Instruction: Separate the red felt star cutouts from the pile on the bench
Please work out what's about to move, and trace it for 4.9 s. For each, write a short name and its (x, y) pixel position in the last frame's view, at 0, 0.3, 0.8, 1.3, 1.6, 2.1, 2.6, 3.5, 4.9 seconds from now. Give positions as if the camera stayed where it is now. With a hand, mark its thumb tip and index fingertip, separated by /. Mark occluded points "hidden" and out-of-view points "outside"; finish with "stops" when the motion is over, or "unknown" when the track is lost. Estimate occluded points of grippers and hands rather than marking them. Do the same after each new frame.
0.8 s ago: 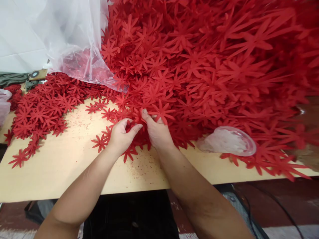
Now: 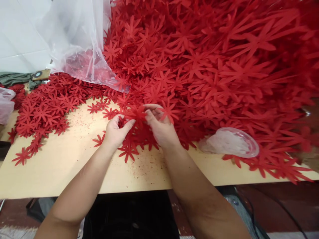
bunch of red felt star cutouts: (137, 115) (137, 117) (134, 120) (126, 118) (123, 118) (126, 117) (125, 119) (133, 117) (134, 122)
left hand: (137, 119)/(128, 122) (139, 121)/(130, 124) (130, 113)/(123, 111) (124, 113)/(120, 110) (124, 114)/(118, 111) (121, 110)/(119, 110) (122, 113)/(122, 115) (124, 114)/(126, 112) (135, 121)/(137, 119)
right hand: (144, 110)/(144, 110) (142, 110)/(143, 116) (146, 112)/(149, 96) (128, 107)/(129, 100) (120, 115)/(120, 113) (130, 110)/(136, 116) (123, 117)/(133, 120) (138, 112)/(147, 117) (127, 117)/(141, 127)

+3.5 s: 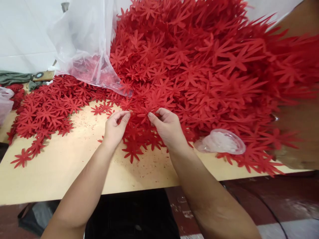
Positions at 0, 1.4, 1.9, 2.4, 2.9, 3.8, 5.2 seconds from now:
bunch of red felt star cutouts: (140, 118) (141, 122) (142, 124) (140, 125) (137, 121) (142, 129) (134, 125)
left hand: (130, 115)/(132, 114) (142, 122)/(143, 120) (140, 122)/(141, 122) (140, 122)/(141, 123) (120, 113)/(119, 110) (142, 125)/(143, 126) (136, 118)/(135, 123)
right hand: (145, 113)/(152, 119) (138, 117)/(147, 127) (139, 123)/(144, 131) (138, 124)/(139, 130) (144, 123)/(149, 124) (142, 122)/(148, 134) (134, 120)/(134, 119)

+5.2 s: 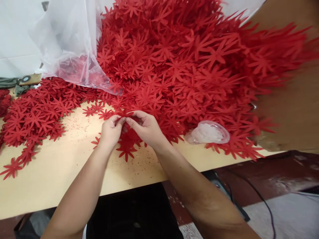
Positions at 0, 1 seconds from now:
right hand: (124, 120)/(124, 119) (119, 133)/(119, 117)

